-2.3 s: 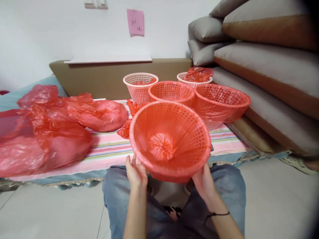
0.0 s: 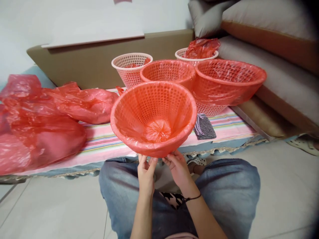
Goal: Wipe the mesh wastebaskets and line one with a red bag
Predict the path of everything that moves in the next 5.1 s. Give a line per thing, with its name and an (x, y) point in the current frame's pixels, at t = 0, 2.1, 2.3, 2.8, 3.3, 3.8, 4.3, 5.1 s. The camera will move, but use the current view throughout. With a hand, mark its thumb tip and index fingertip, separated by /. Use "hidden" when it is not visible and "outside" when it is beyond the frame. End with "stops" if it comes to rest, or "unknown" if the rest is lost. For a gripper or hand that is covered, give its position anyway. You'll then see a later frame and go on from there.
red mesh wastebasket: (154, 119) (154, 120) (152, 120) (142, 120) (142, 130) (143, 126) (144, 122) (141, 124)
red plastic liner bag: (157, 129) (156, 130) (156, 130) (151, 130) (151, 134) (152, 132) (149, 133) (147, 134)
left hand: (157, 155)/(153, 148) (154, 155)/(152, 155) (153, 154)/(145, 150) (137, 149)/(134, 143) (119, 152)/(118, 148) (120, 164)/(129, 168) (139, 163)/(144, 156) (131, 150)/(130, 148)
right hand: (167, 154)/(168, 151) (165, 151)/(166, 150) (171, 148)/(174, 145) (169, 141)/(172, 133) (192, 138)/(193, 135) (186, 143)/(182, 141) (171, 150)/(167, 147) (179, 142)/(175, 137)

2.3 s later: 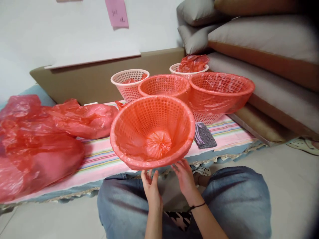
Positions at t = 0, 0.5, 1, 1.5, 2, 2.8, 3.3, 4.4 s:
red mesh wastebasket: (153, 133) (143, 133) (144, 143) (145, 142) (146, 138) (144, 141) (145, 146) (148, 144)
red plastic liner bag: (158, 143) (153, 143) (153, 147) (155, 148) (152, 148) (150, 151) (150, 156) (153, 151)
left hand: (156, 169)/(148, 165) (140, 164)/(137, 158) (121, 169)/(120, 165) (124, 185)/(133, 189) (144, 184)/(148, 174) (136, 169)/(133, 166) (122, 178)/(121, 169) (119, 172)/(119, 167)
right hand: (175, 162)/(177, 158) (172, 153)/(174, 144) (195, 150)/(196, 146) (190, 158)/(186, 155) (176, 167)/(172, 163) (184, 157)/(179, 152) (179, 160)/(179, 158) unknown

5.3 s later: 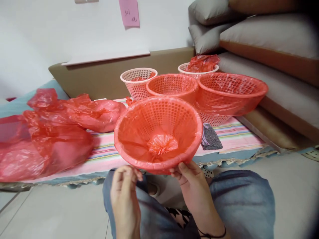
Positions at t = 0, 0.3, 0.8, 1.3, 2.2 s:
red mesh wastebasket: (159, 135) (156, 135) (156, 135) (156, 135) (154, 149)
red plastic liner bag: (162, 144) (161, 144) (161, 144) (161, 144) (163, 151)
left hand: (134, 166)/(134, 168) (161, 168)/(164, 171) (155, 167)/(154, 163) (145, 168)/(142, 161) (112, 158)/(114, 152)
right hand: (179, 163)/(178, 162) (177, 164)/(174, 165) (194, 155)/(192, 155) (196, 154)/(193, 147) (199, 155)/(196, 152)

